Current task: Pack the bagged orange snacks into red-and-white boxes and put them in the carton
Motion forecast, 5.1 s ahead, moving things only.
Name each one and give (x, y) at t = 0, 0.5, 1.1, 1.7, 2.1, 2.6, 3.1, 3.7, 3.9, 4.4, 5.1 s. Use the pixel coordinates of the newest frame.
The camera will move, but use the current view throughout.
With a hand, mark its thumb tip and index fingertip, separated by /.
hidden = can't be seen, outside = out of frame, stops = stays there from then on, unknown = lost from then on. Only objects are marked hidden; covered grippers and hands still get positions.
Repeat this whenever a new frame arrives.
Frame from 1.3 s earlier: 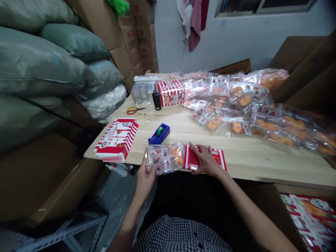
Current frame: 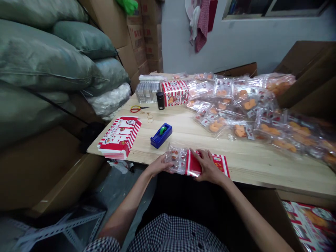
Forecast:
clear bag of orange snacks: (178, 161) (180, 152) (200, 172) (202, 196) (201, 195) (201, 195) (207, 196) hidden hidden hidden hidden
red-and-white striped box: (208, 165) (201, 165) (202, 195) (201, 211) (200, 210) (200, 208) (205, 213) (205, 213) (207, 212) (206, 211) (201, 210)
left hand: (176, 164)/(176, 152) (180, 157)/(183, 150) (194, 191)/(195, 176) (195, 190)/(196, 186) (187, 184)/(193, 186) (190, 185)/(194, 182) (199, 190)/(204, 186) (196, 194)/(202, 194) (200, 196)/(205, 191) (202, 189)/(207, 186) (193, 191)/(198, 186)
right hand: (196, 177)/(192, 148) (188, 174)/(192, 146) (212, 197)/(236, 175) (214, 192)/(209, 189) (213, 196)/(211, 192) (224, 197)/(209, 187) (221, 200)/(219, 194) (225, 200)/(217, 205) (217, 203)/(213, 199) (216, 193)/(209, 189) (211, 202)/(204, 195)

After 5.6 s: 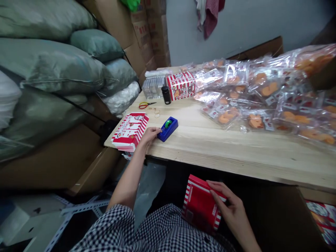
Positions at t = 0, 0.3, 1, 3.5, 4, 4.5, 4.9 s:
red-and-white striped box: (203, 204) (203, 203) (210, 194) hidden hidden hidden hidden
red-and-white striped box: (130, 129) (130, 129) (130, 129) (130, 129) (128, 130) (137, 124) (193, 176)
left hand: (164, 129)/(161, 133) (158, 130)/(160, 132) (198, 170)/(199, 171) unknown
right hand: (212, 192)/(207, 186) (213, 191)/(209, 185) (223, 192)/(219, 186) unknown

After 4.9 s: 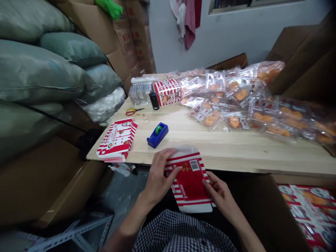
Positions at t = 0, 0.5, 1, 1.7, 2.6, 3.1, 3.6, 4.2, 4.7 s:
red-and-white striped box: (188, 180) (195, 180) (193, 202) (207, 191) (198, 197) (199, 199) (200, 197) (200, 198) (202, 199)
left hand: (179, 167)/(175, 152) (192, 170)/(195, 172) (204, 178)/(209, 168) (203, 191)/(205, 190) (184, 170)/(186, 166) (181, 168)/(182, 172) (187, 163)/(183, 155) (187, 171)/(193, 170) (196, 171)/(200, 167)
right hand: (204, 181)/(198, 171) (207, 189)/(202, 171) (200, 199)/(196, 188) (203, 192)/(202, 183) (205, 195)/(199, 186) (213, 178)/(210, 169) (211, 166)/(213, 166) (214, 177)/(207, 173) (209, 173)/(203, 167)

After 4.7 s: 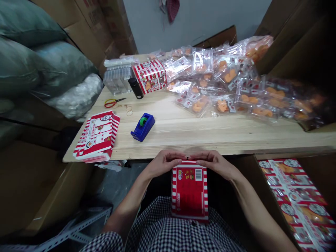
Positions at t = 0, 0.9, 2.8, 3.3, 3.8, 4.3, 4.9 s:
red-and-white striped box: (190, 190) (190, 190) (208, 152) (185, 147) (192, 157) (187, 158) (176, 134)
left hand: (184, 162)/(188, 157) (182, 161)/(188, 158) (137, 140)/(139, 140) (184, 148)/(165, 128) (185, 154)/(185, 143) (180, 153)/(183, 146) (168, 130)/(169, 126)
right hand: (197, 163)/(191, 157) (194, 161)/(191, 161) (223, 151)/(228, 141) (194, 159)/(189, 153) (199, 162)/(194, 156) (213, 137)/(212, 135) (190, 111)/(193, 101)

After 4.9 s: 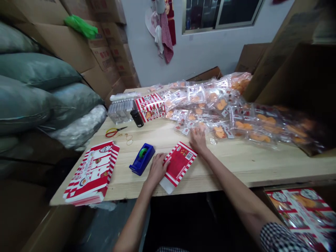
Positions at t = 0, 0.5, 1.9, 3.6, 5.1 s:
red-and-white striped box: (177, 165) (177, 168) (185, 178) (192, 241) (186, 251)
clear bag of orange snacks: (193, 128) (203, 131) (141, 209) (188, 220) (183, 226)
left hand: (169, 161)/(169, 156) (166, 156)/(147, 138) (142, 209)/(143, 206) (174, 213)/(180, 203) (173, 221)/(177, 214)
right hand: (190, 139)/(191, 129) (209, 126)/(206, 126) (184, 197)/(169, 167) (209, 209)/(197, 197) (198, 217)/(193, 210)

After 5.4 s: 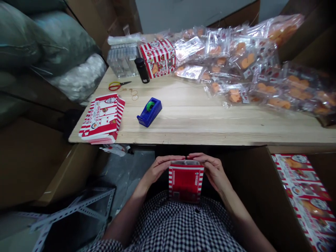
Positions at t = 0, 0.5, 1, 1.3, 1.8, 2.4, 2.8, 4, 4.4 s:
red-and-white striped box: (185, 181) (185, 179) (186, 180) (186, 180) (186, 181) (189, 179) (185, 180) (188, 176) (193, 170)
left hand: (174, 163)/(182, 158) (177, 164)/(182, 161) (181, 159)/(185, 157) (180, 162)/(186, 158) (177, 175)/(186, 164) (184, 174)/(193, 165) (184, 165)/(189, 159) (143, 128)/(143, 130) (193, 165)/(183, 148)
right hand: (201, 162)/(195, 161) (198, 165)/(193, 166) (197, 161)/(190, 157) (197, 164)/(191, 160) (199, 175)/(190, 166) (201, 174)/(191, 164) (192, 165)/(187, 163) (197, 165)/(193, 164) (199, 172)/(196, 163)

